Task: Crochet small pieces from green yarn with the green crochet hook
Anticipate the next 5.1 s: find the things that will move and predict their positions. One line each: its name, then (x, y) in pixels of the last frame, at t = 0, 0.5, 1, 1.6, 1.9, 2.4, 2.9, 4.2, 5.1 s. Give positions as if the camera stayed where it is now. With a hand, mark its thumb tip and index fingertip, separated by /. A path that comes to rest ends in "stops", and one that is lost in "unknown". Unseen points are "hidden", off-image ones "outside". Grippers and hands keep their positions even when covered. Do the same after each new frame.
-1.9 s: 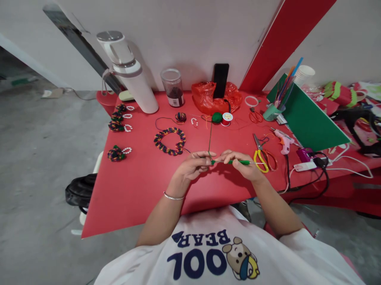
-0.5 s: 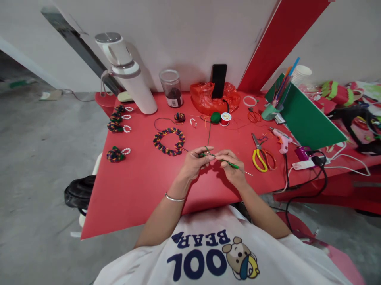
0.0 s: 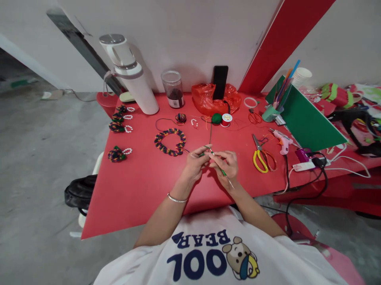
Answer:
green crochet hook: (220, 167) (230, 167) (236, 168) (230, 165) (221, 167) (236, 158) (236, 158) (228, 167) (230, 162)
small green crochet piece: (211, 154) (213, 158) (212, 158) (205, 156) (205, 156) (216, 159) (216, 161) (212, 158) (214, 159)
left hand: (213, 155)/(212, 146) (215, 160)/(215, 151) (213, 161)/(213, 153) (218, 161)/(216, 150) (217, 157)/(213, 147) (216, 160)/(215, 154) (215, 162)/(215, 156) (212, 159)/(213, 152) (215, 156)/(215, 152)
right hand: (211, 164)/(208, 156) (221, 171)/(215, 162) (223, 173)/(218, 165) (221, 166)/(214, 162) (213, 165)/(210, 157) (228, 158)/(221, 159) (231, 159)/(224, 162) (218, 171)/(213, 164) (222, 164)/(216, 162)

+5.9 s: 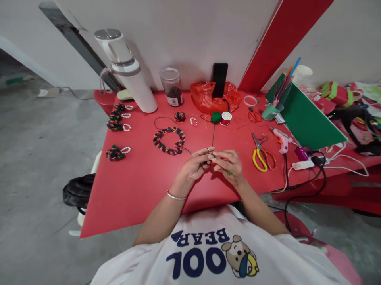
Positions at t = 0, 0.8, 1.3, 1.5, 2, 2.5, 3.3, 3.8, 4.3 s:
green crochet hook: (224, 167) (235, 168) (238, 168) (236, 166) (235, 167) (232, 170) (234, 172) (230, 168) (224, 165)
small green crochet piece: (210, 161) (213, 160) (213, 161) (213, 159) (213, 158) (212, 158) (211, 160) (214, 157) (212, 153)
right hand: (214, 168)/(210, 160) (223, 172)/(217, 164) (227, 172)/(219, 167) (227, 168)/(220, 163) (223, 169)/(217, 163) (220, 171)/(216, 164) (221, 173)/(217, 167) (220, 168)/(215, 163) (215, 162)/(211, 155)

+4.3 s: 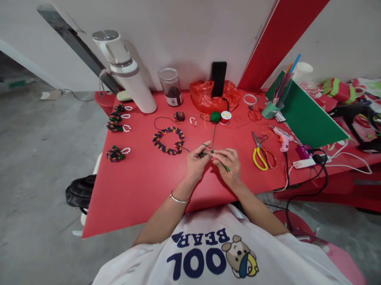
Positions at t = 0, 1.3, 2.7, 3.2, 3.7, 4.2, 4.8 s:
green crochet hook: (223, 164) (237, 166) (236, 166) (227, 164) (222, 165) (231, 167) (235, 169)
small green crochet piece: (211, 152) (212, 160) (212, 158) (205, 155) (209, 153) (212, 156) (211, 159)
left hand: (213, 155)/(211, 143) (211, 162)/(214, 152) (211, 158)/(212, 151) (217, 157)/(215, 148) (212, 156)/(213, 147) (211, 157)/(212, 148) (211, 160)/(212, 153)
right hand: (214, 161)/(210, 155) (225, 169)/(218, 164) (223, 167)/(218, 164) (218, 163)/(213, 159) (214, 165)/(209, 157) (219, 169)/(215, 161) (222, 172)/(217, 164)

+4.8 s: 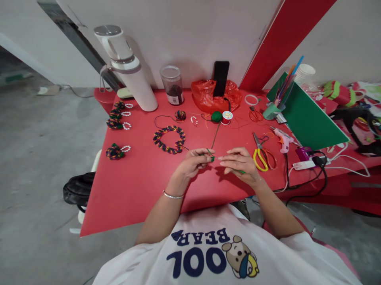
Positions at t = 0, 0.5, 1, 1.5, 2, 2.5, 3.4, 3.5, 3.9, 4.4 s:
green crochet hook: (236, 169) (236, 164) (224, 165) (235, 157) stops
small green crochet piece: (212, 159) (214, 163) (206, 154) (218, 158) stops
left hand: (212, 160)/(214, 152) (216, 163)/(218, 155) (217, 157)/(215, 145) (217, 159)/(216, 151) (215, 158)/(214, 150) (216, 158)/(215, 149) (218, 161)/(216, 148) (218, 161)/(217, 148) (217, 160)/(217, 150) (214, 159)/(215, 150)
right hand: (223, 172)/(218, 165) (229, 167)/(220, 165) (216, 163)/(213, 157) (229, 158)/(222, 159) (231, 157)/(224, 159) (230, 157)/(224, 158) (229, 155)/(222, 157) (229, 155)/(222, 157) (230, 156)/(223, 158) (228, 158)/(221, 161)

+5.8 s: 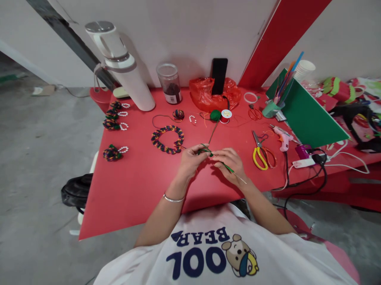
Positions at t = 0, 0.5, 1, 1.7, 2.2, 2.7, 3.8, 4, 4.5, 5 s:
green crochet hook: (226, 165) (219, 171) (230, 165) (233, 157) (229, 162) (220, 165) (237, 169) (238, 168) (236, 164) (238, 163)
left hand: (212, 153)/(209, 146) (210, 152)/(207, 146) (210, 156)/(209, 149) (212, 157)/(212, 149) (215, 155)/(210, 145) (212, 153)/(209, 143) (212, 159)/(213, 151) (212, 160)/(214, 152) (213, 157)/(212, 149) (211, 158)/(212, 149)
right hand: (215, 164)/(211, 160) (210, 166)/(207, 160) (218, 168)/(213, 161) (227, 158)/(220, 159) (219, 164)/(213, 160) (210, 162)/(208, 153) (222, 172)/(217, 165) (224, 171)/(218, 165) (225, 162)/(219, 159) (227, 161)/(220, 159)

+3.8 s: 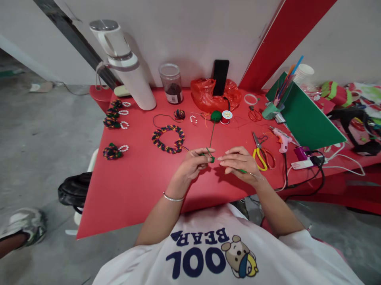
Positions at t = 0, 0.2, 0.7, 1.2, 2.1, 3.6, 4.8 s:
green crochet hook: (238, 169) (239, 168) (237, 164) (239, 163) (230, 165) (231, 156) (224, 151)
left hand: (213, 159)/(214, 151) (213, 160)/(215, 152) (214, 157)/(213, 149) (212, 158)/(213, 149) (213, 157)/(214, 148) (217, 156)/(215, 146) (214, 152)/(206, 149)
right hand: (222, 172)/(218, 165) (225, 171)/(219, 165) (226, 162)/(220, 159) (228, 161)/(221, 159) (219, 167)/(214, 159) (226, 153)/(217, 152) (219, 151)/(215, 146)

